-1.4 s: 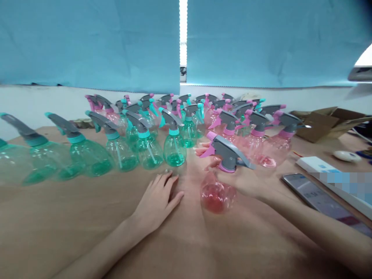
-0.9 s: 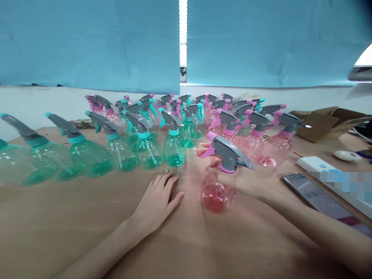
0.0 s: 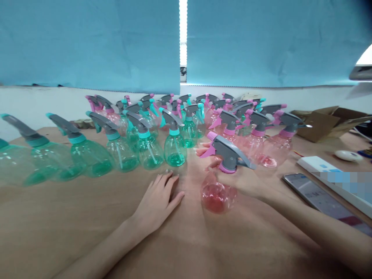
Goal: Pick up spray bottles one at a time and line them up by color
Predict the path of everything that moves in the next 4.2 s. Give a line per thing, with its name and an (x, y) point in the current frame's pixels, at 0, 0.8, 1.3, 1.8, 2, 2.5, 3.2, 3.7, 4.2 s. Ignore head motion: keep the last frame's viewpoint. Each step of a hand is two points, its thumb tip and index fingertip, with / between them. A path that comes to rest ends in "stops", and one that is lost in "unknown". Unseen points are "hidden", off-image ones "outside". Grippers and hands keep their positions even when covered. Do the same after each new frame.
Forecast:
right hand: (216, 174)/(222, 173) (218, 172)/(200, 156) (211, 169)/(197, 152) (214, 168)/(199, 149) (215, 169)/(200, 152) (216, 170)/(214, 168) (217, 167)/(202, 156) (215, 169)/(192, 147) (215, 168)/(195, 154)

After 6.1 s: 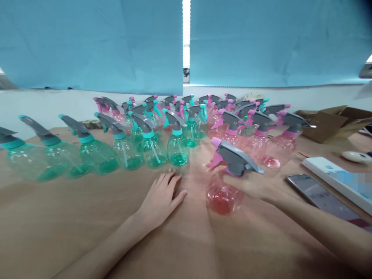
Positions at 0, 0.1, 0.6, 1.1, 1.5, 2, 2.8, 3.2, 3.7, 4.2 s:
pink spray bottle with grey trigger head: hidden (225, 178) (224, 176) (221, 169) (203, 144) (203, 142) stops
pink spray bottle with grey trigger head: (231, 136) (231, 136) (231, 136) (231, 136) (231, 136) (231, 136) (229, 138) (229, 140) (239, 174) (240, 186)
left hand: (184, 191)/(181, 178) (185, 190)/(181, 178) (184, 190)/(181, 177) (184, 189)/(181, 177) (183, 190)/(181, 177) (183, 189)/(181, 177) (203, 194)/(201, 182) (203, 196)/(202, 182) (204, 202)/(202, 187) (204, 202)/(203, 187)

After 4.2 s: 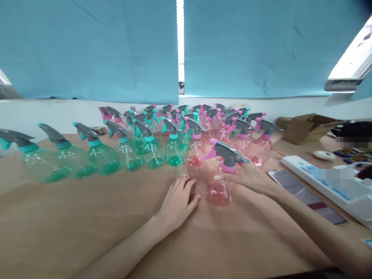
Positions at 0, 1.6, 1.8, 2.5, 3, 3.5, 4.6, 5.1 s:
pink spray bottle with grey trigger head: (224, 177) (209, 171) stops
left hand: (197, 195)/(197, 183) (193, 201)/(193, 186) stops
right hand: (218, 176)/(216, 160) (204, 158)/(212, 162) (196, 160)/(200, 161) (198, 168)/(199, 167) (202, 168)/(201, 168) (202, 168)/(201, 167) (203, 164)/(206, 167) (204, 165)/(201, 164)

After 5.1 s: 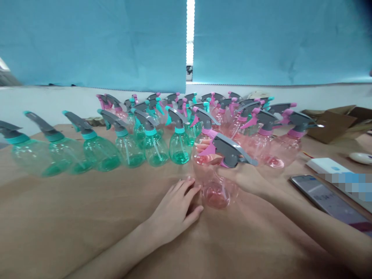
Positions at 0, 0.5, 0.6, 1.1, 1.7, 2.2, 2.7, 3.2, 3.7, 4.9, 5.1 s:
pink spray bottle with grey trigger head: (223, 175) (223, 175) (224, 175) (226, 165) (227, 165) (227, 166) (227, 168) stops
right hand: (216, 168)/(211, 166) (216, 168)/(219, 170) (217, 168)/(219, 169) (219, 159)/(217, 158) (220, 159)/(218, 156) (221, 159)/(224, 160) unknown

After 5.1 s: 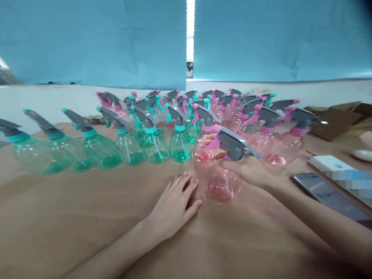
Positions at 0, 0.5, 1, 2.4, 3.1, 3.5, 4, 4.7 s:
right hand: (219, 161)/(228, 163) (223, 162)/(228, 162) (223, 160)/(226, 161) (219, 158)/(218, 154) (222, 159)/(226, 162) (223, 158)/(226, 160) (217, 155)/(216, 147) (214, 170)/(220, 152)

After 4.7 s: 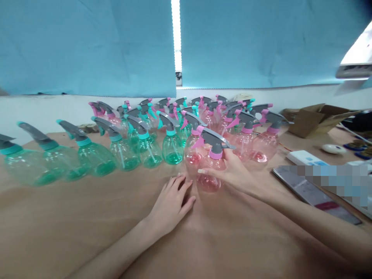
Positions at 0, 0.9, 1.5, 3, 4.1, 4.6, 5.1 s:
pink spray bottle with grey trigger head: (213, 163) (221, 142) (218, 136) stops
pink spray bottle with grey trigger head: (245, 138) (245, 138) (245, 138) (249, 146) (186, 187) hidden hidden
left hand: (193, 197)/(193, 183) (204, 190)/(204, 179) (207, 184)/(207, 174) (215, 184)/(216, 176) (194, 219)/(187, 177) (192, 219)/(187, 179) (190, 218)/(187, 180)
right hand: (202, 169)/(208, 153) (212, 143)/(223, 135) (212, 139)/(223, 130) (244, 149)/(254, 140) (178, 181)/(167, 165) unknown

